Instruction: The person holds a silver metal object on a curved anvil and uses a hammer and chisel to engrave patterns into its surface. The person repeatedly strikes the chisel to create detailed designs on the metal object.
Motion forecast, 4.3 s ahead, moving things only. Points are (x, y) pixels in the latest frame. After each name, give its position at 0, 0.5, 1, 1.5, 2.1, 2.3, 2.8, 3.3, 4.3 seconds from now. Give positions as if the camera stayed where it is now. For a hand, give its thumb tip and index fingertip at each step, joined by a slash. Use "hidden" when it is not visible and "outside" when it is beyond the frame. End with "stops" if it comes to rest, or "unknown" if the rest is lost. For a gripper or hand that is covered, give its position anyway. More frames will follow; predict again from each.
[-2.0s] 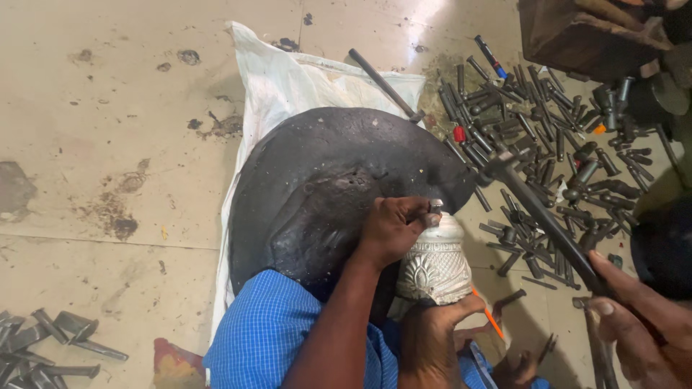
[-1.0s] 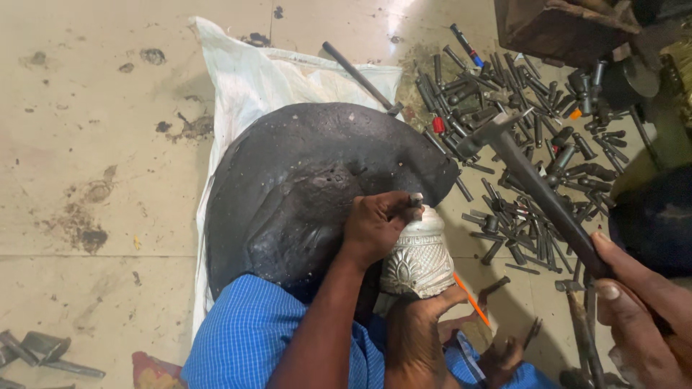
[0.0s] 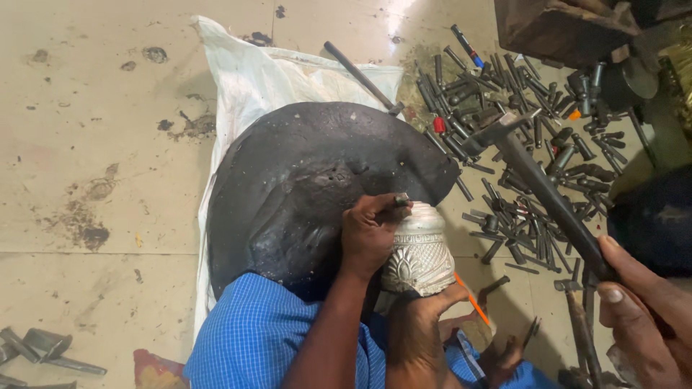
black-handled hammer: (543, 192) (574, 149) (519, 188) (470, 223) (470, 218) (470, 216) (479, 205) (662, 170) (498, 273)
small steel chisel: (397, 203) (395, 204) (384, 212) (386, 212) (389, 215) (392, 215) (396, 213) (397, 214) (381, 207)
left hand: (408, 208)/(404, 199) (405, 211)/(404, 200) (394, 218)/(393, 206) (397, 218)/(395, 205) (400, 220)/(399, 209) (404, 219)/(404, 210) (404, 221)/(403, 207) (404, 219)/(404, 205) (389, 221)/(383, 207)
right hand: (609, 291)/(612, 252) (625, 266)/(626, 226) (594, 295)/(596, 255) (548, 300)/(545, 261) (612, 292)/(615, 257) (554, 304)/(548, 273) (550, 316)/(543, 270) (604, 285)/(615, 255) (529, 352)/(531, 317)

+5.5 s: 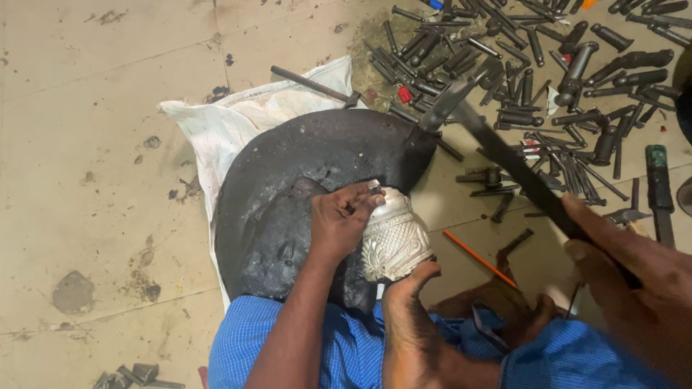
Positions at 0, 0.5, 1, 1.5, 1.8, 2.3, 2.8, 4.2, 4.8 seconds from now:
black-handled hammer: (514, 168) (529, 159) (546, 149) (483, 189) (450, 209) (572, 144) (490, 163) (533, 188) (464, 209)
small steel chisel: (370, 190) (370, 189) (374, 184) (376, 187) (375, 187) (383, 181) (385, 185) (393, 179) (397, 180)
left hand: (378, 198)/(374, 188) (377, 199)/(373, 189) (383, 193)/(376, 182) (384, 196)/(378, 188) (383, 194)/(375, 189) (391, 191)/(383, 185) (393, 195)/(383, 185) (400, 190)/(388, 188) (405, 190)/(397, 182)
right hand: (577, 255)/(575, 208) (594, 261)/(589, 213) (597, 255)/(607, 202) (630, 222)/(636, 200) (509, 271)/(501, 229) (619, 247)/(624, 195) (527, 276)/(522, 232) (587, 283)/(587, 243) (520, 285)/(520, 242)

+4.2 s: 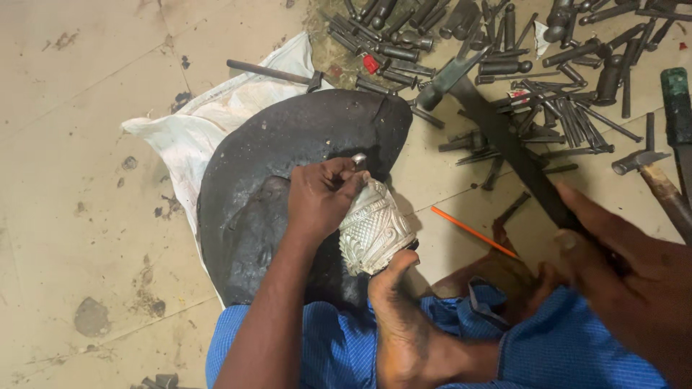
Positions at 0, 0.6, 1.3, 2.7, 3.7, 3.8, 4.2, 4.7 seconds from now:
black-handled hammer: (508, 149) (436, 184) (505, 138) (422, 181) (393, 152) (392, 183) (388, 183) (387, 123)
small steel chisel: (356, 164) (357, 165) (358, 167) (355, 171) (338, 178) (336, 180) (329, 182) (334, 180)
left hand: (364, 175)/(353, 174) (367, 175)/(358, 168) (365, 176)/(355, 173) (356, 182)/(356, 174) (345, 186)/(345, 176) stops
right hand: (575, 248)/(573, 203) (501, 259)/(500, 212) (562, 226)/(556, 177) (521, 250)/(510, 217) (500, 260)/(462, 214) (475, 253)/(436, 202) (502, 251)/(455, 206) (485, 244)/(457, 185)

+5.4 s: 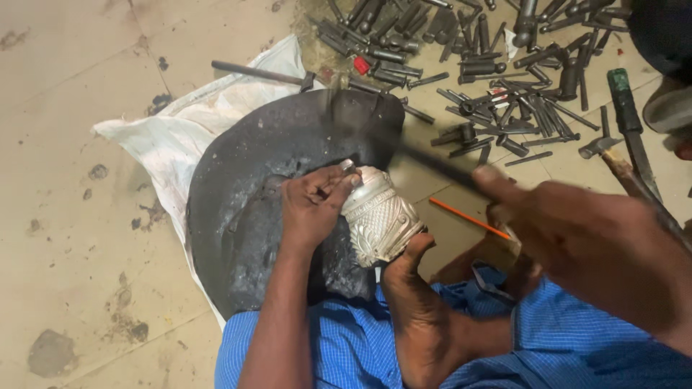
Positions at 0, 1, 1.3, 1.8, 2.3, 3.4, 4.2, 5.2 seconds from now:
black-handled hammer: (427, 160) (443, 135) (386, 140) (380, 143) (384, 153) (399, 155) (503, 156) (444, 128)
small steel chisel: (345, 169) (294, 195) (324, 180) (319, 193) (315, 193) (320, 164) (346, 171) (344, 172)
left hand: (354, 176)/(350, 166) (296, 188)/(302, 189) (329, 183)/(332, 183) (324, 194)/(334, 195) (320, 195)/(333, 194) (327, 170)/(328, 166) (358, 179)/(351, 167) (356, 178)/(352, 164)
right hand: (510, 221)/(488, 180) (444, 194)/(437, 173) (389, 181)/(384, 162) (398, 195)/(391, 171) (404, 199)/(398, 171) (412, 203)/(406, 179) (582, 229)/(574, 191) (538, 184)/(511, 142)

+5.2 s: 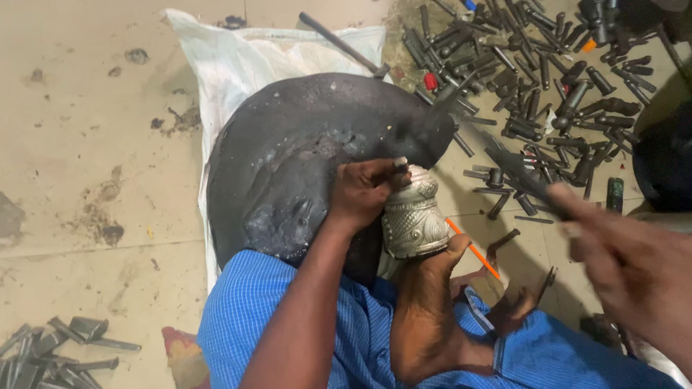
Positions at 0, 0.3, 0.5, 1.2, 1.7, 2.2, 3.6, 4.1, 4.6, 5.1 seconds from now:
black-handled hammer: (508, 164) (598, 121) (625, 111) (641, 116) (498, 201) hidden hidden (567, 179) (499, 199) (500, 203)
small steel chisel: (398, 166) (406, 170) (405, 168) (406, 171) (402, 169) (407, 171) (415, 169) (419, 169) (403, 173) (393, 177)
right hand: (573, 239)/(562, 198) (655, 222)/(665, 178) (654, 203)/(664, 172) (636, 224)/(641, 191) (550, 278)/(554, 235) (628, 281)/(637, 240) (625, 297)/(635, 258) (586, 282)/(590, 239) (547, 276)/(547, 237) (543, 283)/(568, 236)

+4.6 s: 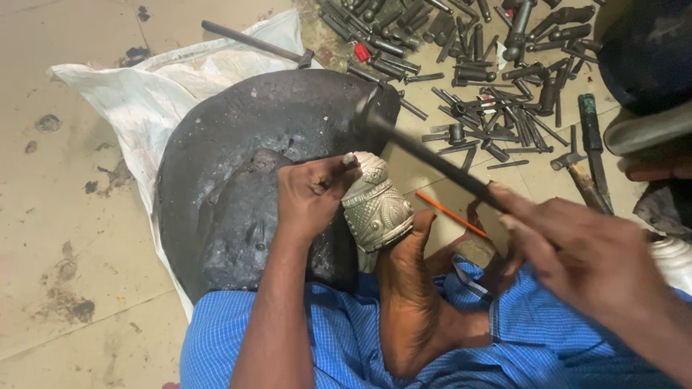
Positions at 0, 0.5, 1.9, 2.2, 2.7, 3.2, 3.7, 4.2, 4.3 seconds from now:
black-handled hammer: (443, 165) (439, 173) (394, 191) (407, 188) (435, 186) (432, 184) (441, 186) (456, 217) (464, 203)
small steel chisel: (347, 162) (338, 170) (323, 178) (333, 174) (342, 165) (345, 161) (345, 155) (344, 130) (343, 127)
engraved silver ornament: (376, 204) (376, 204) (376, 204) (376, 204) (376, 204) (376, 204) (376, 204) (360, 207) (358, 207)
left hand: (356, 172)/(350, 158) (348, 174)/(346, 164) (335, 182)/(336, 182) (344, 177)/(342, 169) (348, 174)/(338, 173) (352, 169)/(339, 171) (348, 162)/(336, 155) (354, 136)/(349, 137) (350, 134)/(351, 136)
right hand: (510, 234)/(501, 192) (505, 244)/(511, 192) (496, 265)/(453, 208) (491, 263)/(470, 206) (507, 258)/(505, 215) (495, 254)/(482, 210) (490, 254)/(491, 217) (471, 252)/(472, 233) (475, 249)/(487, 214)

